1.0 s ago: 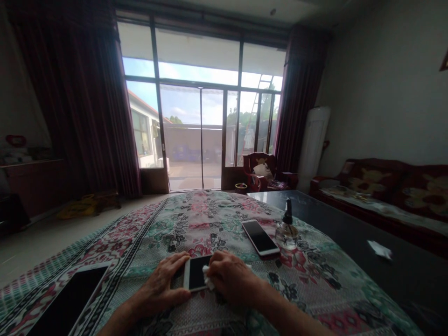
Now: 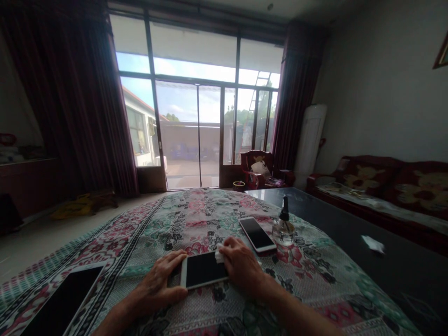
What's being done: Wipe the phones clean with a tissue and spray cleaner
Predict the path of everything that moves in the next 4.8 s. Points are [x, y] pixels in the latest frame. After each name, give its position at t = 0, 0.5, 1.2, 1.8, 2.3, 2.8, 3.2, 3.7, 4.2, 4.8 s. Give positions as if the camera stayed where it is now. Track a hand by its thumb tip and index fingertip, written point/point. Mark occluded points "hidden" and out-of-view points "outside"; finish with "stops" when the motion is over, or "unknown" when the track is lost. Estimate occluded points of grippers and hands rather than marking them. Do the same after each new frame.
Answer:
crumpled white tissue: [220, 255] [212, 260] [227, 254] [202, 269] [204, 263] [206, 258] [209, 267] [195, 271] [214, 260] [200, 274]
left hand: [184, 290]/[188, 256] [186, 296]/[192, 259] [185, 296]/[190, 258] [180, 297]/[189, 260] stops
right hand: [226, 256]/[220, 258] [220, 264]/[214, 265] [236, 256]/[229, 257] [210, 271]/[204, 274] unknown

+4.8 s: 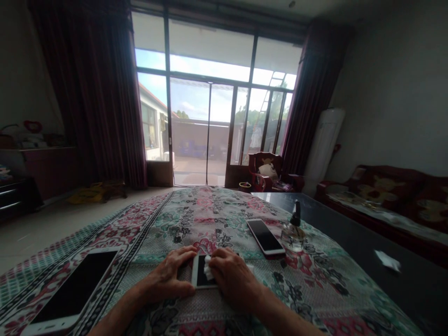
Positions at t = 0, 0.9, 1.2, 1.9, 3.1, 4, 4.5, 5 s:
crumpled white tissue: [209, 269] [198, 260] [192, 275] [192, 274] [203, 260] [206, 260] [204, 265] [209, 262]
right hand: [213, 266]/[210, 273] [200, 259]/[196, 263] [198, 275]/[193, 279] [199, 275]/[193, 279] [209, 261]/[204, 265] [213, 262]/[209, 265] [210, 268]/[205, 268] [214, 263]/[210, 263]

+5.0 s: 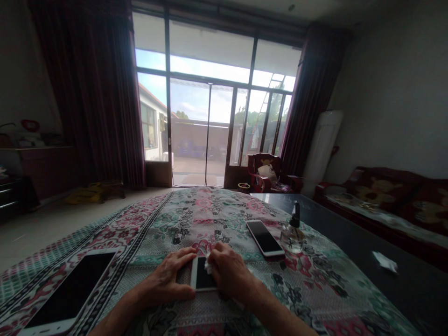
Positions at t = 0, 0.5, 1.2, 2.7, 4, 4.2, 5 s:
right hand: [214, 265]/[209, 265] [214, 264]/[210, 265] [217, 256]/[214, 264] [219, 259]/[215, 263] [218, 266]/[214, 268] [215, 271]/[212, 272] [218, 265]/[215, 264]

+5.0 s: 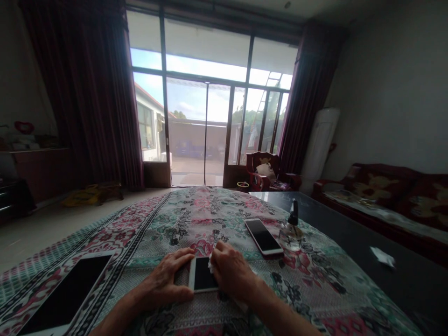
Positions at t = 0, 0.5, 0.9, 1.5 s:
crumpled white tissue: [211, 264] [214, 258] [216, 263] [220, 254]
right hand: [216, 265]/[213, 265] [220, 256]/[217, 258] [222, 265]/[220, 268] [226, 254]/[221, 257]

